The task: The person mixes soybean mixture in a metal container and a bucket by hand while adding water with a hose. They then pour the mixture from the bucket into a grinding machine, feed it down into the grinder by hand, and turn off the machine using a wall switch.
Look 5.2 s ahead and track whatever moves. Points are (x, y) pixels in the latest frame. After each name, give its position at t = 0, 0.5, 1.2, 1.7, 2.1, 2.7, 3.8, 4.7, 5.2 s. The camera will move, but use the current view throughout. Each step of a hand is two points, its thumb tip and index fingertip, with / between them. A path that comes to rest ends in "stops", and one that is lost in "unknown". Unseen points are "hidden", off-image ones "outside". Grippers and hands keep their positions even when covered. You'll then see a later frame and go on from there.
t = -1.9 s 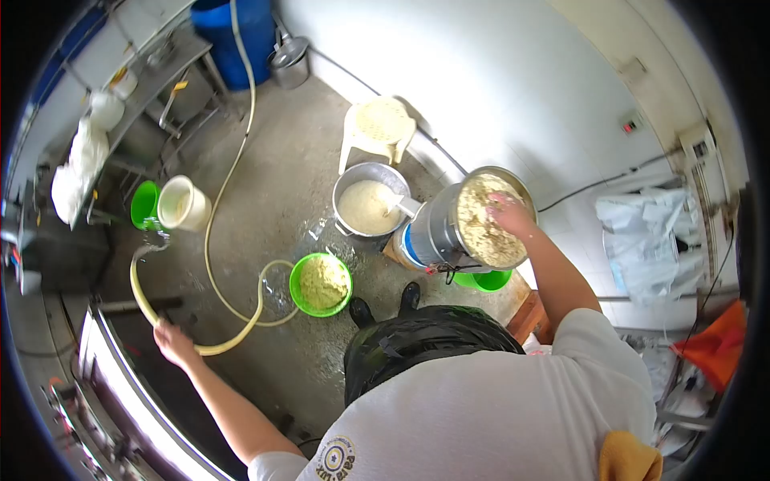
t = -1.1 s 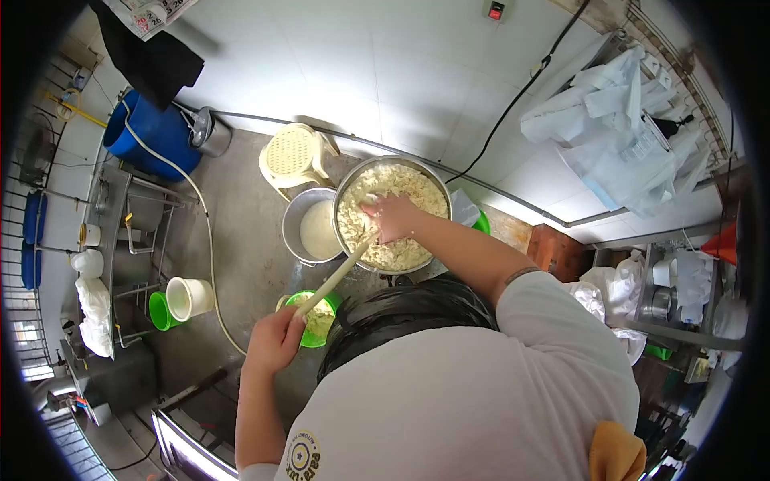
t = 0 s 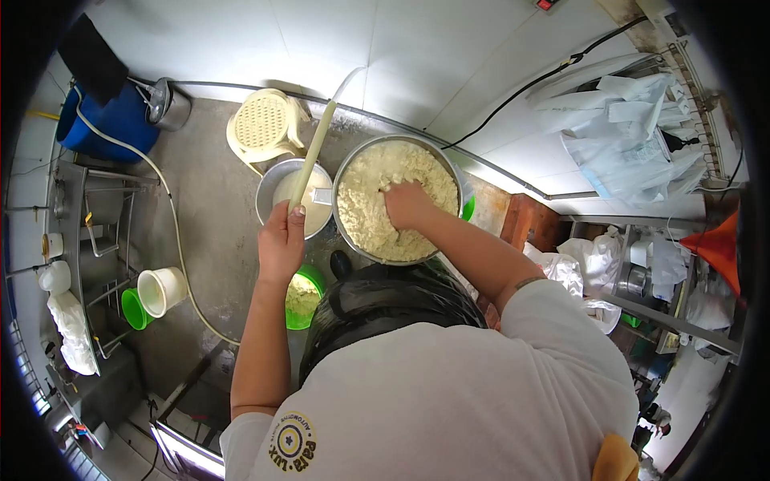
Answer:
pale yellow water hose: (300, 190) (285, 222) (287, 238) (291, 236) (292, 232) (295, 233) (289, 238) stops
left hand: (298, 207)/(297, 206) (287, 239)/(286, 238) (289, 253)/(286, 249) (293, 256)/(289, 252) (292, 253)/(289, 250) (296, 253)/(292, 250) (288, 258)/(286, 254) stops
right hand: (394, 215)/(388, 196) (389, 225)/(380, 204) (370, 229)/(379, 212) (378, 224)/(382, 209) (368, 236)/(350, 213) (375, 223)/(375, 204) (368, 232)/(350, 208) (380, 233)/(359, 200) (386, 223)/(386, 218)

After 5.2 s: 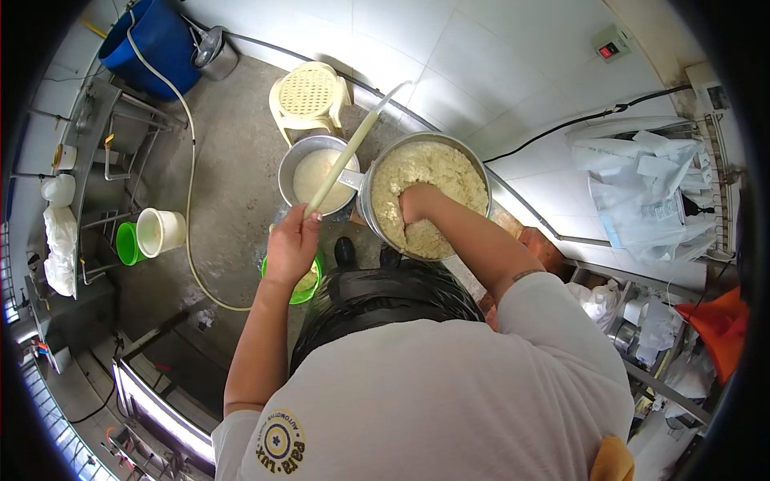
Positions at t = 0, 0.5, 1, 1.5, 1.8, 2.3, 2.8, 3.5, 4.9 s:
pale yellow water hose: (320, 195) (326, 197) (324, 203) (328, 204) (327, 205) (339, 260) (318, 188) (327, 209) (345, 238)
left hand: (317, 215)/(312, 211) (320, 215)/(316, 212) (317, 222)/(313, 220) (319, 225)/(315, 219) (320, 225)/(316, 221) (321, 271)/(310, 273) (311, 204)/(309, 209) (312, 225)/(308, 230) (332, 249)/(319, 256)
right hand: (412, 215)/(411, 210) (400, 227)/(397, 212) (417, 235)/(405, 190) (412, 206)/(409, 194) (404, 228)/(394, 194) (408, 206)/(405, 200) (425, 240)/(416, 205) (416, 233)/(410, 196) (417, 201)/(422, 168)

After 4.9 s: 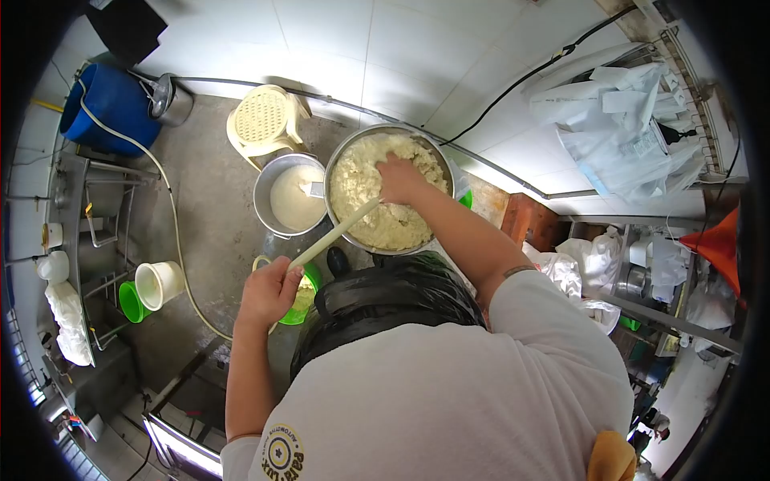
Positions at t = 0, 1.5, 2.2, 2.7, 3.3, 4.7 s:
pale yellow water hose: (308, 255) (292, 264) (259, 228) (261, 210) (283, 206) (270, 198)
left hand: (297, 268)/(288, 278) (287, 279)/(279, 286) (261, 242)/(264, 253) (265, 232)/(270, 238) (288, 229)/(287, 238) (275, 212)/(278, 223)
right hand: (380, 199)/(377, 165) (382, 205)/(379, 188) (387, 210)/(386, 197) (393, 216)/(389, 180) (384, 207)/(380, 180) (398, 223)/(393, 194)

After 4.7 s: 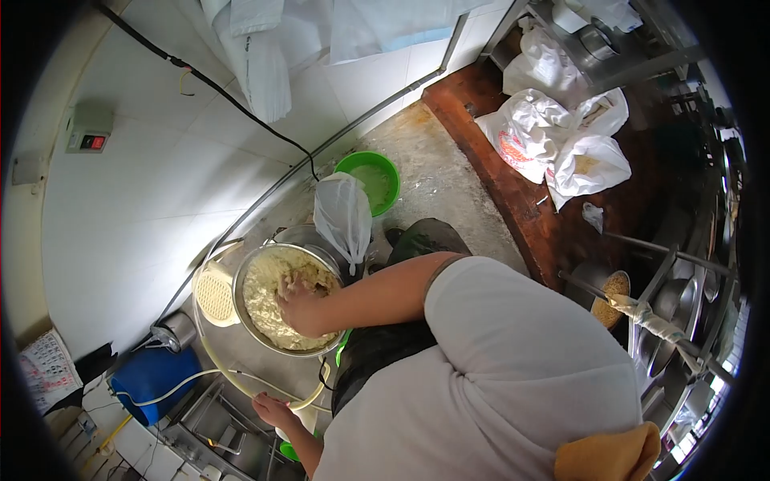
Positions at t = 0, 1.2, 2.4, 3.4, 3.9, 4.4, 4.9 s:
pale yellow water hose: (245, 391) (258, 388) (288, 406) (255, 397) (265, 398) (284, 402) (259, 405)
left hand: (255, 395)/(265, 393) (268, 389)/(282, 389) (305, 412)/(315, 415) (263, 406)/(271, 404) (272, 404)/(281, 406) (294, 411)/(298, 412) (268, 411)/(280, 410)
right hand: (309, 328)/(287, 311) (319, 323)/(306, 315) (305, 321)/(294, 316) (300, 314)/(284, 291) (303, 325)/(278, 307) (314, 314)/(289, 291) (293, 324)/(271, 303)

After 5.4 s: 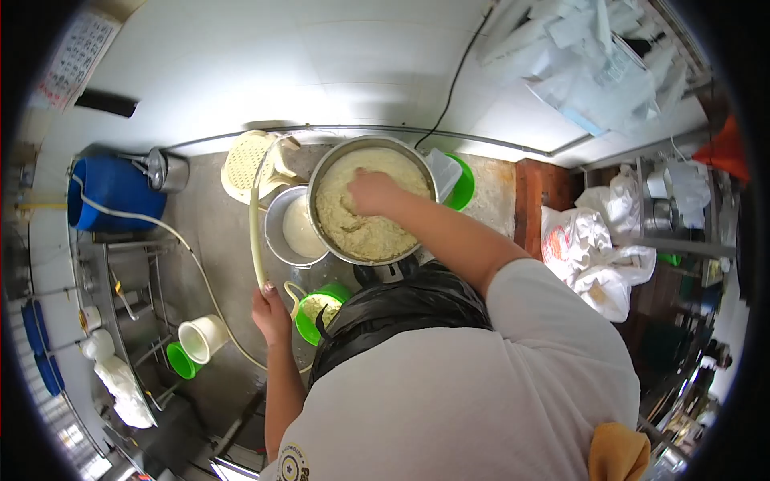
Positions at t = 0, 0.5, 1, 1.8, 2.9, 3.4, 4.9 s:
pale yellow water hose: (259, 271) (261, 272) (267, 269) (260, 284) (238, 286) (215, 453) (329, 372)
left hand: (269, 283)/(272, 295) (273, 286)/(277, 295) (274, 279)/(280, 291) (267, 294)/(277, 303) (252, 298)/(257, 309) (223, 458)/(228, 458) (333, 377)/(333, 387)
right hand: (360, 209)/(359, 195) (398, 232)/(387, 207) (352, 212)/(351, 188) (373, 237)/(360, 220) (381, 243)/(362, 213) (371, 183)/(378, 173) (305, 303)/(314, 299)

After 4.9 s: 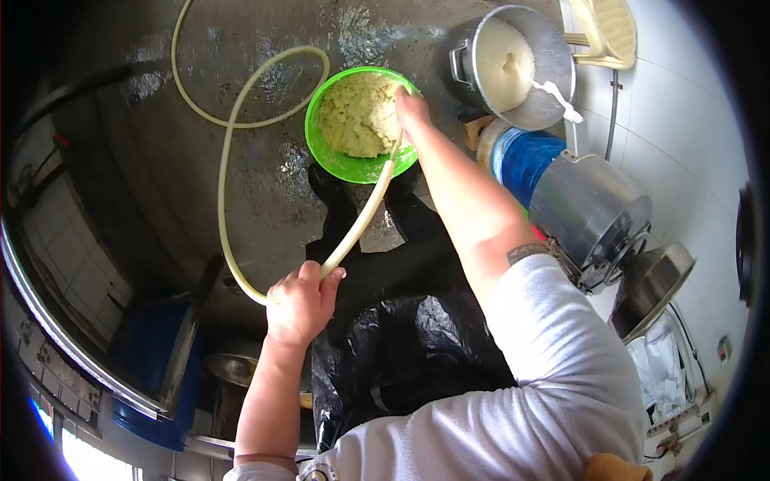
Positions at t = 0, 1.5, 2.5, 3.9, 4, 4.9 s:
pale yellow water hose: (339, 254) (324, 228) (331, 229) (320, 240) (320, 243) (313, 245)
left hand: (337, 272)/(313, 287) (325, 241)/(307, 252) (330, 244)/(309, 252) (320, 255)/(298, 263) (320, 258)/(299, 263) (312, 261)/(291, 270)
right hand: (397, 85)/(399, 96) (356, 116)/(353, 101) (363, 116)/(376, 113) (387, 113)/(380, 124) (391, 108)/(375, 116) (355, 134)/(359, 131)

